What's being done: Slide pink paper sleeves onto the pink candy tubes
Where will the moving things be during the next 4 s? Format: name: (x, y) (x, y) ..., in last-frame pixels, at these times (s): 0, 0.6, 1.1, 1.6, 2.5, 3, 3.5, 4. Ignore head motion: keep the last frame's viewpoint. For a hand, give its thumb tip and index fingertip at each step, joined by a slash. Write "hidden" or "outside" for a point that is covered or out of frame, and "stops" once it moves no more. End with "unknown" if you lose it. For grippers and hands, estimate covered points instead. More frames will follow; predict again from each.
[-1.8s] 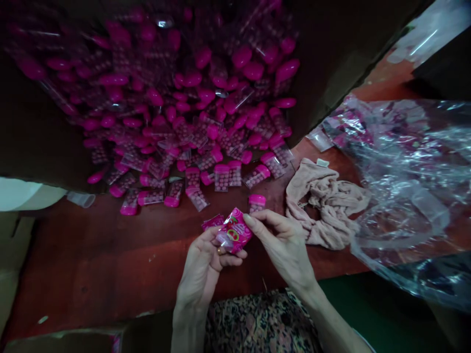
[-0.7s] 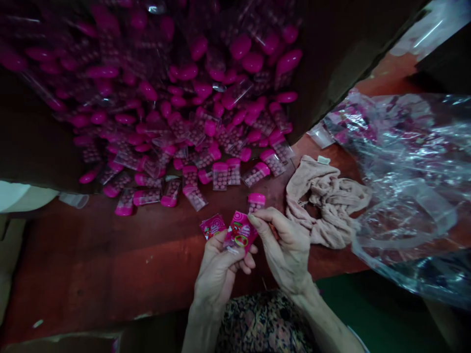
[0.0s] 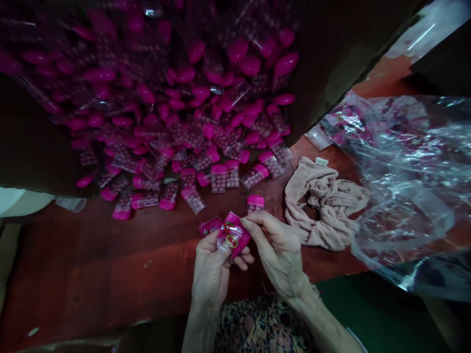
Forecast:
pink printed sleeve: (233, 236) (218, 234) (226, 245) (230, 244) (234, 240) (237, 257) (236, 248) (235, 248)
clear candy tube with pink cap: (255, 204) (253, 208) (262, 219) (256, 219) (247, 224) (242, 240) stops
left hand: (237, 239)/(237, 234) (222, 240)/(213, 227) (225, 243)/(222, 235) (231, 242)/(225, 233) (227, 239)/(229, 225) (231, 240)/(236, 229) (233, 235)/(235, 226) (226, 233)/(231, 229)
right hand: (247, 222)/(242, 229) (249, 200)/(256, 186) (261, 195)/(264, 194) (258, 199)/(267, 198) (246, 209)/(249, 208) (242, 236)/(237, 215) (233, 246)/(236, 222) (232, 248)/(234, 227)

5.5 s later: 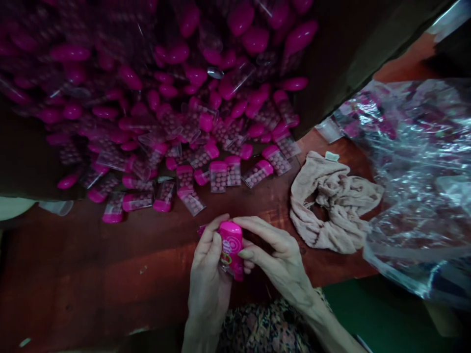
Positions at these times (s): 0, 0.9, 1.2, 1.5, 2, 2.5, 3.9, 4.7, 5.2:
pink printed sleeve: (231, 255) (238, 260) (242, 262) (243, 272) (237, 267) (250, 277) (241, 286) (234, 275) (239, 270)
clear candy tube with pink cap: (231, 246) (237, 250) (239, 250) (241, 261) (235, 262) (244, 266) (241, 271) (236, 266) (239, 261)
left hand: (220, 230)/(223, 217) (223, 245)/(227, 237) (229, 242)/(229, 232) (230, 237)/(233, 233) (220, 241)/(222, 239) (232, 265)/(226, 252) (242, 265)/(241, 252) (231, 251)/(233, 239) (238, 253)/(230, 236)
right hand: (236, 246)/(230, 224) (242, 244)/(235, 239) (247, 241)/(243, 244) (254, 238)/(252, 253) (251, 253)/(251, 248) (253, 264)/(243, 266) (257, 261)/(253, 275) (258, 261)/(248, 263) (259, 257)/(247, 263)

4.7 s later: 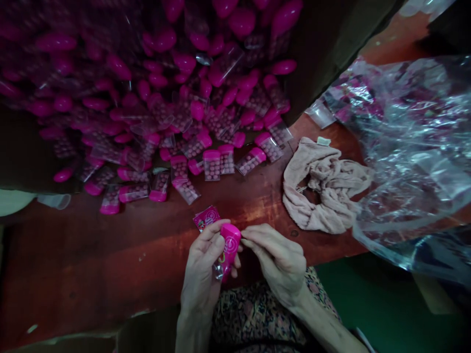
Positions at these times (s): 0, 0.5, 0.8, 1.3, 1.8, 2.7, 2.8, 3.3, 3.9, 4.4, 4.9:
pink printed sleeve: (227, 254) (232, 250) (233, 254) (240, 257) (236, 253) (240, 248) (239, 248) (244, 267) (255, 278) (235, 260) (243, 248)
clear candy tube with pink cap: (229, 246) (232, 242) (234, 246) (239, 249) (235, 242) (240, 244) (239, 242) (244, 256) (255, 268) (236, 257) (247, 243)
left hand: (225, 233)/(228, 223) (231, 234)/(225, 221) (230, 233)/(229, 226) (236, 245)/(233, 229) (229, 244)/(230, 235) (239, 244)/(246, 240) (238, 243)/(243, 241) (241, 245)/(240, 237) (229, 248)/(243, 251) (245, 256)/(243, 250) (245, 251)/(245, 243)
right hand: (250, 240)/(240, 241) (251, 237)/(240, 243) (257, 224)/(250, 225) (255, 238)/(251, 250) (245, 244)/(232, 228) (250, 244)/(234, 241) (247, 246)/(230, 239) (249, 242)/(235, 233) (259, 238)/(247, 248) (245, 240)/(237, 241) (255, 230)/(246, 224)

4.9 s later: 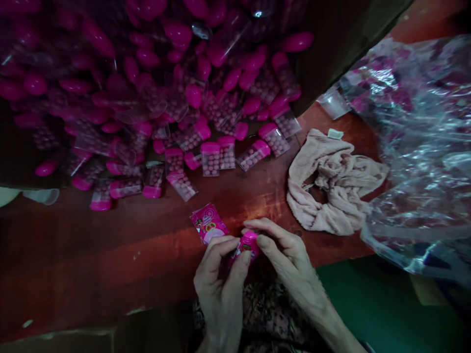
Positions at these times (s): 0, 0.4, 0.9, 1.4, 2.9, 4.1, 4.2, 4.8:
pink printed sleeve: (242, 252) (241, 268) (257, 270) (236, 245) (233, 244) (260, 301) (255, 313) outside
clear candy tube with pink cap: (247, 246) (245, 254) (254, 259) (241, 237) (234, 235) (262, 301) (259, 316) outside
left hand: (244, 254)/(245, 246) (240, 249)/(245, 245) (237, 247)/(252, 239) (239, 240)/(243, 229) (219, 231)/(229, 224) (242, 277)/(238, 240) (237, 286)/(233, 248) outside/(279, 333)
right hand: (256, 232)/(246, 225) (251, 245)/(240, 235) (250, 236)/(236, 235) (250, 231)/(239, 226) (236, 237)/(223, 227) unknown

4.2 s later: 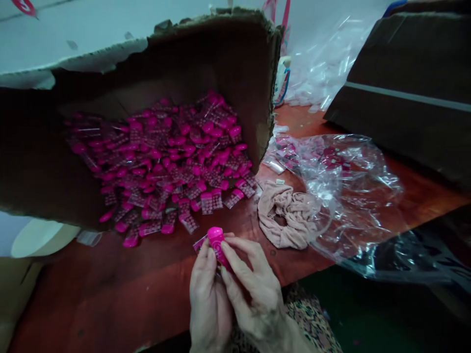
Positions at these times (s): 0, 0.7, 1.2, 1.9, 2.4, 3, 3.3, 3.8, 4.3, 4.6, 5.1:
pink printed sleeve: (220, 253) (223, 285) (236, 279) (236, 285) (210, 258) (215, 259) (218, 271) (209, 268) (214, 267) (210, 267) (191, 250)
clear candy tube with pink cap: (218, 244) (221, 268) (238, 268) (250, 232) (247, 236) stops
left hand: (215, 250)/(215, 237) (215, 266)/(229, 260) (253, 283)/(251, 264) (234, 267)/(245, 277) (201, 248)/(216, 244) (199, 247)/(213, 242) (213, 261)/(213, 253) (208, 266)/(204, 259) (215, 262)/(213, 255) (215, 265)/(211, 258) (190, 247)/(185, 242)
right hand: (234, 271)/(227, 240) (233, 301)/(231, 277) (232, 250)/(231, 261) (247, 215)/(243, 217) (235, 250)/(233, 233) (233, 259)/(223, 254) (232, 261)/(223, 257) (233, 263)/(230, 257) (228, 260)/(227, 260) (222, 264)/(222, 278) (229, 195)/(237, 190)

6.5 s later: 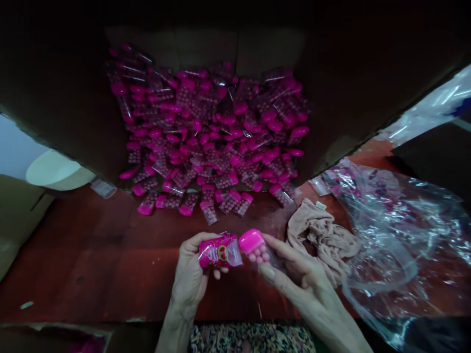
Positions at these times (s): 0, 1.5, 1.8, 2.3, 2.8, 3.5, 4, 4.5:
pink printed sleeve: (220, 253) (223, 266) (224, 270) (224, 266) (225, 269) (228, 243) (245, 231) (245, 229)
clear candy tube with pink cap: (256, 249) (257, 258) (254, 264) (253, 264) (249, 273) (253, 263) (262, 267) (258, 264)
left hand: (221, 249)/(219, 238) (229, 254)/(224, 248) (237, 260)/(229, 262) (235, 258)/(230, 252) (238, 260)/(237, 255) (239, 255)/(237, 243) (249, 240)/(254, 236) (251, 235)/(257, 237)
right hand: (262, 264)/(256, 235) (265, 272)/(259, 242) (261, 279)/(258, 248) (261, 278)/(255, 249) (264, 286)/(252, 258) (256, 266)/(253, 249) (263, 261)/(259, 256) (256, 263)/(255, 250)

